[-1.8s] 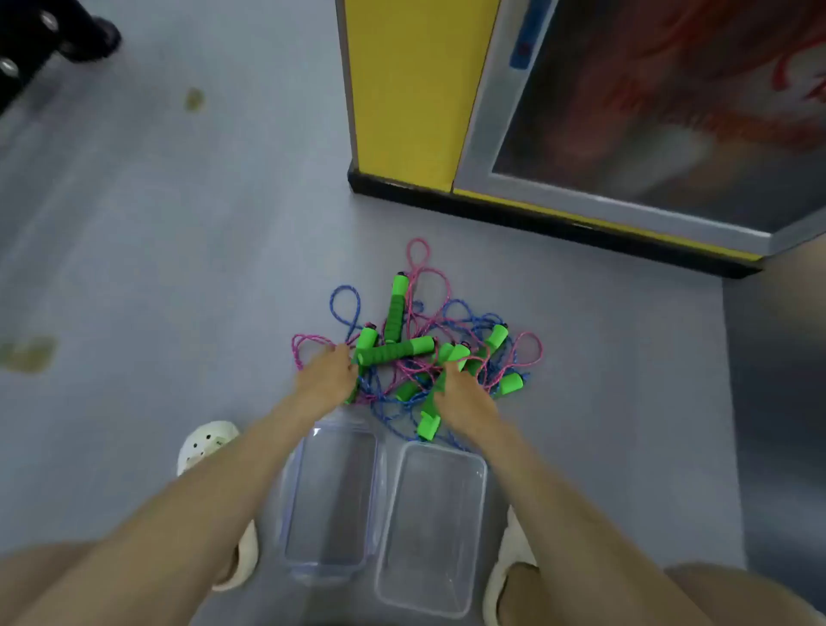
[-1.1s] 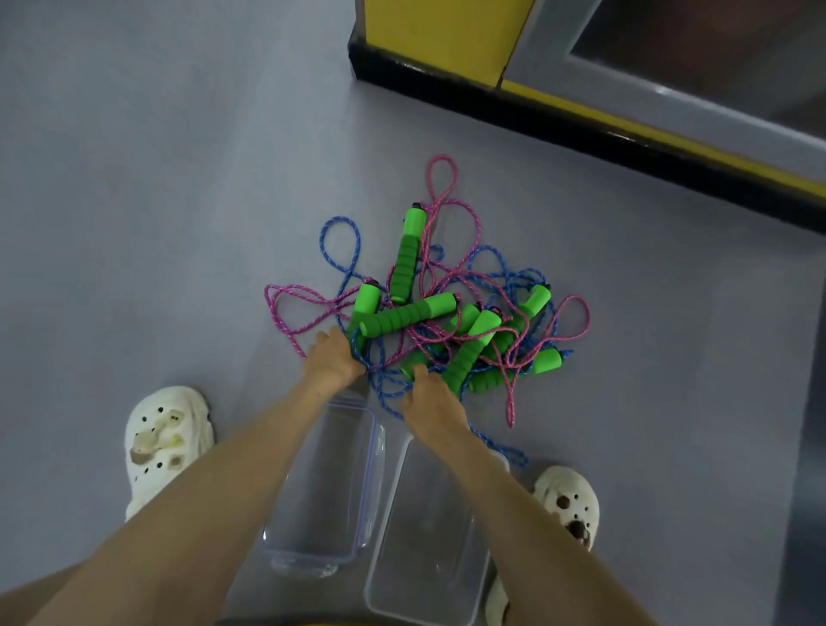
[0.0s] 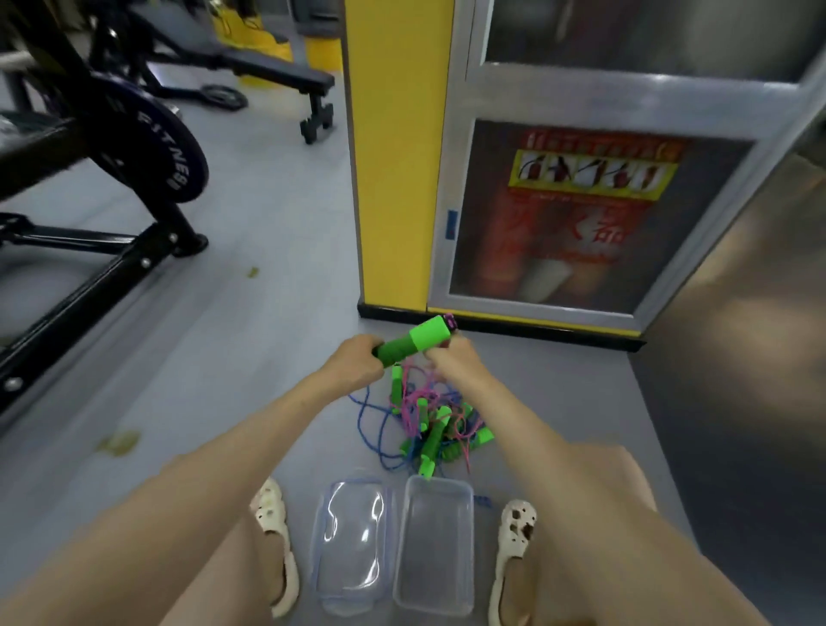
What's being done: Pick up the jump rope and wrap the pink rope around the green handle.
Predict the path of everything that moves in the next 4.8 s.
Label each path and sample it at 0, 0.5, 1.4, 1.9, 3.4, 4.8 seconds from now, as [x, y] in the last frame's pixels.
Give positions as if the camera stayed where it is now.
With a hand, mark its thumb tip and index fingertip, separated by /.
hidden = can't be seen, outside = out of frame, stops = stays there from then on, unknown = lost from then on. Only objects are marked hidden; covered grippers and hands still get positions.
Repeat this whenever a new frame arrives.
pink jump rope with green handles: [408, 345] [400, 340] [372, 358] [403, 365] [412, 372] [401, 383]
left hand: [372, 368]/[382, 365] [416, 361]/[404, 360] [394, 354]/[387, 362] [433, 362]/[427, 364] [406, 388]/[397, 385] [424, 384]/[414, 388]
right hand: [423, 351]/[427, 335] [433, 350]/[433, 350] [447, 367]/[447, 359] [421, 321]/[414, 322] [437, 327]/[439, 346] [417, 325]/[415, 349]

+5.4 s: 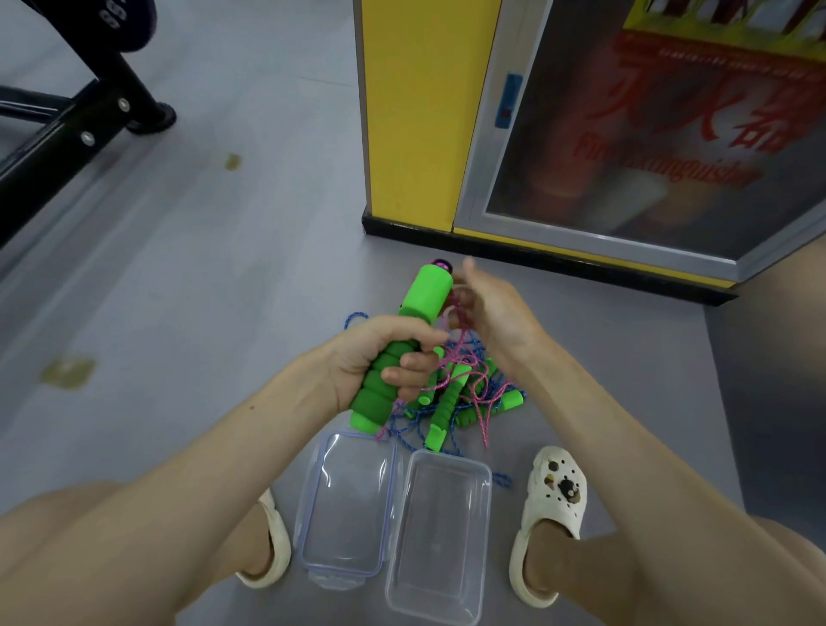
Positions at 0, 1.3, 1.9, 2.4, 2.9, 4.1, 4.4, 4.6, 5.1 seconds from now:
pink jump rope with green handles: [404, 346] [400, 342] [411, 333] [406, 317] [393, 345] [389, 323] [388, 335] [356, 317] [382, 335]
left hand: [448, 343]/[424, 342] [432, 342]/[450, 350] [454, 319]/[496, 295] [432, 337]/[425, 317] [407, 373]/[414, 362] [408, 340]/[416, 300] [403, 349]/[393, 329] [366, 324]/[353, 321] [418, 350]/[414, 348]
right hand: [456, 261]/[430, 288] [429, 313]/[430, 308] [434, 320]/[430, 311] [410, 361]/[409, 366] [430, 338]/[423, 340] [398, 364]/[394, 374] [422, 350]/[411, 349] [463, 346]/[459, 349] [430, 336]/[428, 334]

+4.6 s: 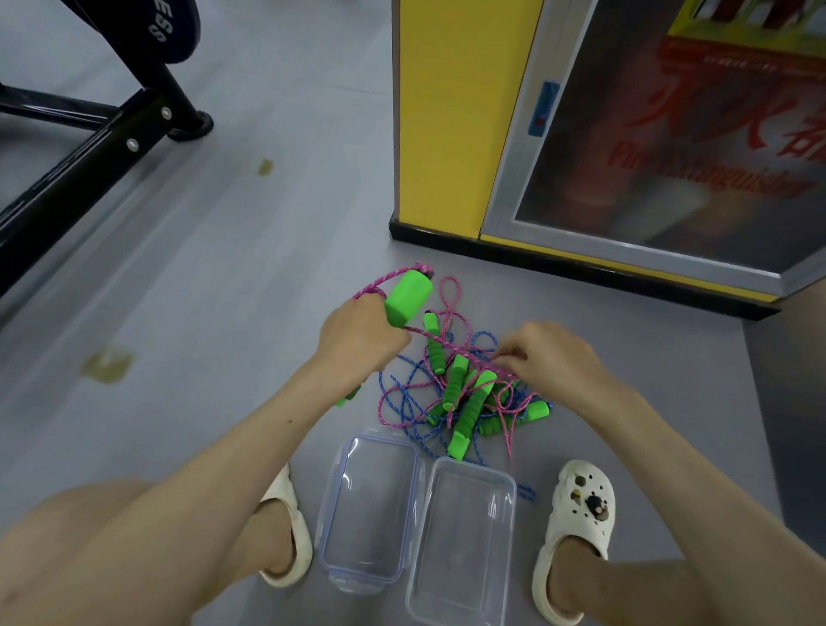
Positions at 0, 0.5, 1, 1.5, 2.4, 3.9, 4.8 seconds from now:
pink jump rope with green handles: [390, 323] [418, 343] [443, 355] [437, 333] [412, 333] [415, 359] [369, 302]
left hand: [400, 330]/[388, 327] [454, 359]/[450, 356] [489, 368]/[537, 328] [462, 351]/[487, 305] [453, 337]/[497, 337] [438, 387]/[480, 380] [403, 313]/[394, 275]
right hand: [497, 356]/[492, 359] [466, 345]/[464, 343] [478, 310]/[460, 321] [437, 375]/[432, 381] [446, 327]/[438, 314] [450, 319]/[445, 324] [437, 353]/[451, 368]

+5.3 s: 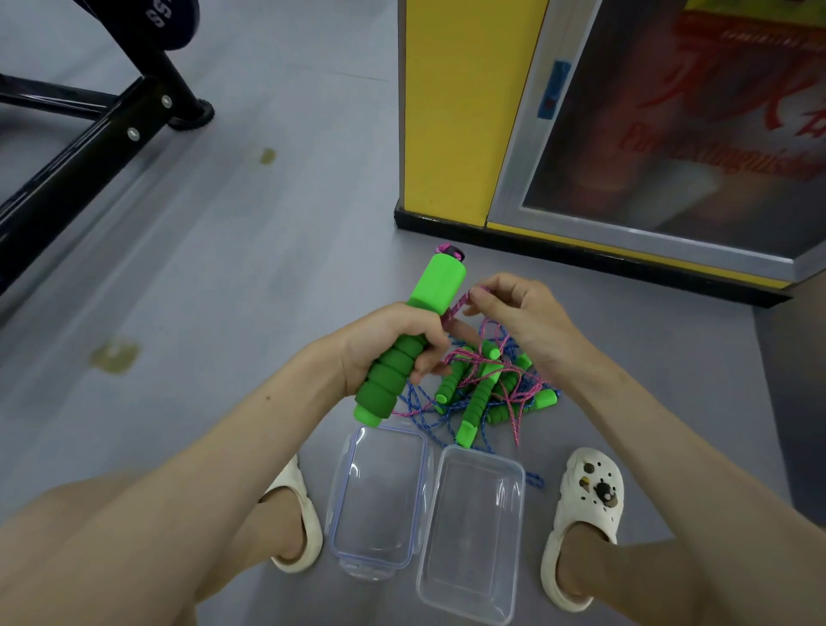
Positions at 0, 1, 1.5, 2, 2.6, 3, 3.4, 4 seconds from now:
pink jump rope with green handles: [412, 337] [375, 270] [397, 308] [410, 318] [413, 295] [415, 323] [418, 335] [418, 303]
left hand: [444, 345]/[464, 362] [408, 274]/[418, 231] [415, 326]/[409, 309] [448, 325]/[485, 320] [434, 309]/[425, 287] [432, 342]/[426, 316] [455, 358]/[481, 363] [448, 297]/[463, 238]
right hand: [469, 291]/[463, 299] [452, 360]/[456, 367] [478, 302]/[475, 309] [455, 321]/[444, 332] [442, 359]/[449, 374] [465, 306]/[458, 317] [465, 293]/[455, 305] [432, 366]/[426, 363]

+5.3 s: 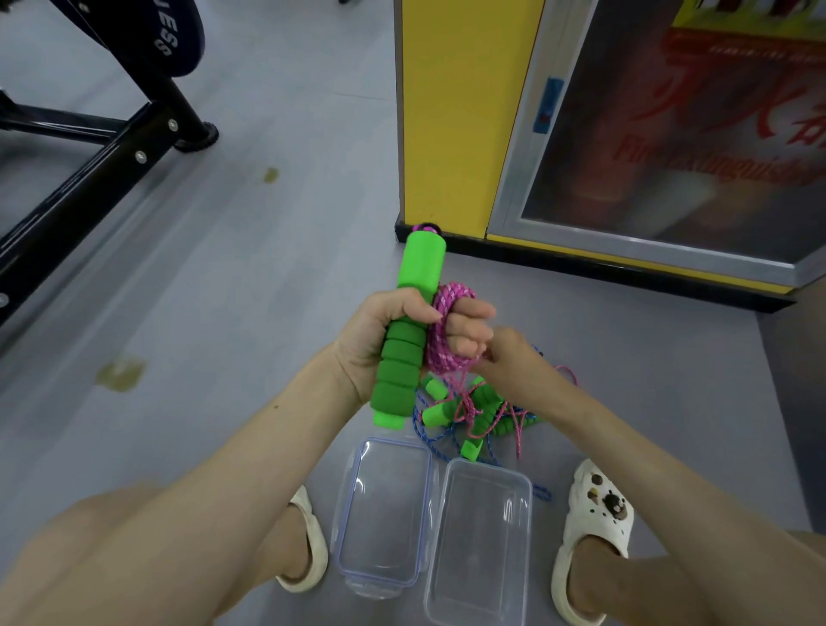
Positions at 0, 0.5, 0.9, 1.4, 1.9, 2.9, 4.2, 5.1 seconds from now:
pink jump rope with green handles: [409, 325] [427, 318] [433, 338] [414, 367] [398, 323] [404, 332] [416, 333] [433, 336]
left hand: [445, 325]/[496, 322] [462, 326]/[465, 286] [448, 360]/[442, 340] [459, 375]/[470, 403] [438, 312]/[480, 328] [436, 314]/[454, 319] [424, 326]/[416, 330] [456, 341]/[456, 341]
right hand: [456, 356]/[448, 364] [438, 362]/[438, 370] [453, 360]/[448, 365] [466, 351]/[457, 346] [463, 369]/[468, 367] [522, 311]/[505, 327] [471, 338]/[463, 335] [461, 330]/[463, 345]

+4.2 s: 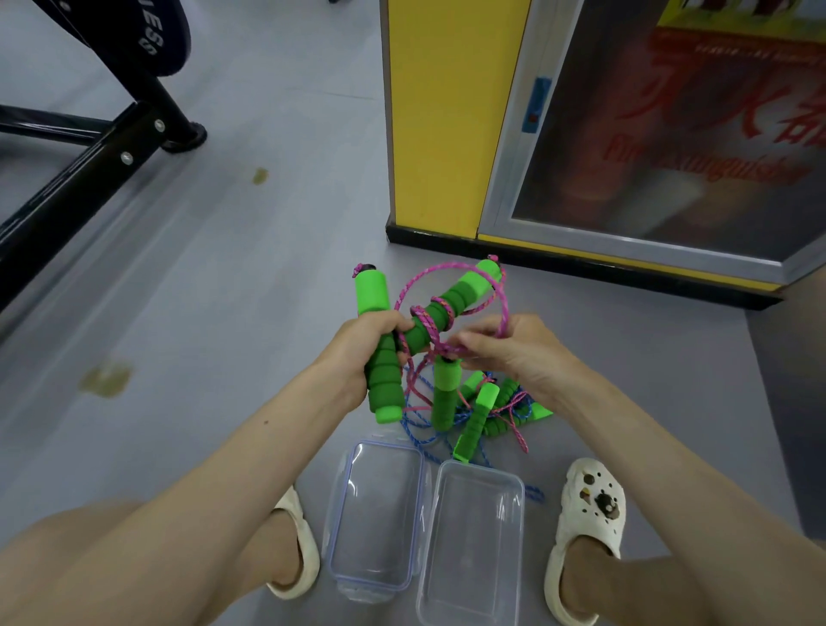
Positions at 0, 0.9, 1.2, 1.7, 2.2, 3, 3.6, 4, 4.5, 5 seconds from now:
pink jump rope with green handles: [403, 336] [420, 339] [423, 354] [419, 355] [426, 350] [419, 335] [433, 340] [409, 339] [396, 325] [407, 325]
left hand: [411, 328]/[403, 333] [443, 343]/[443, 344] [452, 356]/[454, 363] [457, 337]/[454, 358] [445, 352]/[441, 355] [462, 327]/[432, 338] [450, 325]/[450, 330] [408, 303]/[409, 317] [408, 305]/[402, 306] [420, 301]/[417, 306]
right hand: [458, 340]/[451, 338] [448, 332]/[451, 348] [452, 336]/[467, 353] [473, 359]/[476, 352] [471, 353]/[474, 353] [452, 345]/[446, 336] [500, 324]/[506, 319] [467, 335]/[463, 332] [520, 370]/[518, 374] [460, 369]/[451, 356]

